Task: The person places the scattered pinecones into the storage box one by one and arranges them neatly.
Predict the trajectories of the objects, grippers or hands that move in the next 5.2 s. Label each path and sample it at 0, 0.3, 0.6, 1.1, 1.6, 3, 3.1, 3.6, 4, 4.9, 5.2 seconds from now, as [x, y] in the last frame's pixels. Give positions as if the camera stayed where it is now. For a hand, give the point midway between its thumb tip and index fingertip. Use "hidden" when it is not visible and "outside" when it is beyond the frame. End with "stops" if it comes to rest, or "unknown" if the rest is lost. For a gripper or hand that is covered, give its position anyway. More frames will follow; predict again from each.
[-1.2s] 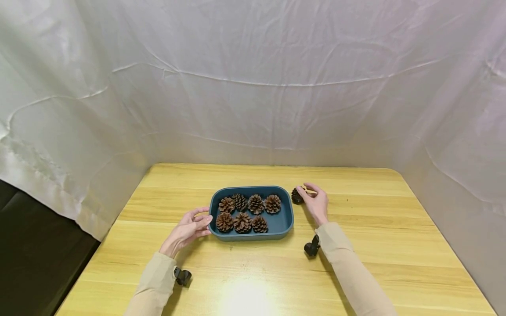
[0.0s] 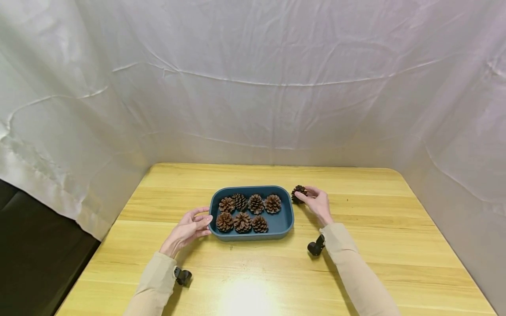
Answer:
brown pinecone: [299, 194] [300, 193] [303, 191] [305, 189] [306, 185] [304, 183] [302, 184] [298, 188] [294, 191] [287, 201] [286, 205]
right hand: [302, 190] [304, 189] [304, 188] [306, 186] [308, 180] [307, 176] [306, 177] [300, 182] [297, 186] [289, 198] [286, 202]

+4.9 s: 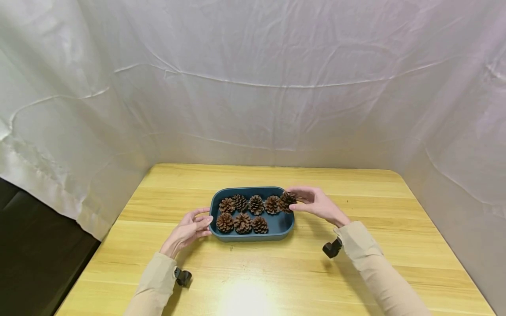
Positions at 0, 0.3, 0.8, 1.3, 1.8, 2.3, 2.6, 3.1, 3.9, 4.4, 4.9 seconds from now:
brown pinecone: [288, 202] [286, 206] [283, 212] [282, 214] [281, 217] [280, 219] [279, 220] [276, 222] [277, 223] stops
right hand: [289, 199] [287, 203] [284, 209] [281, 211] [279, 213] [278, 215] [277, 216] [275, 218] stops

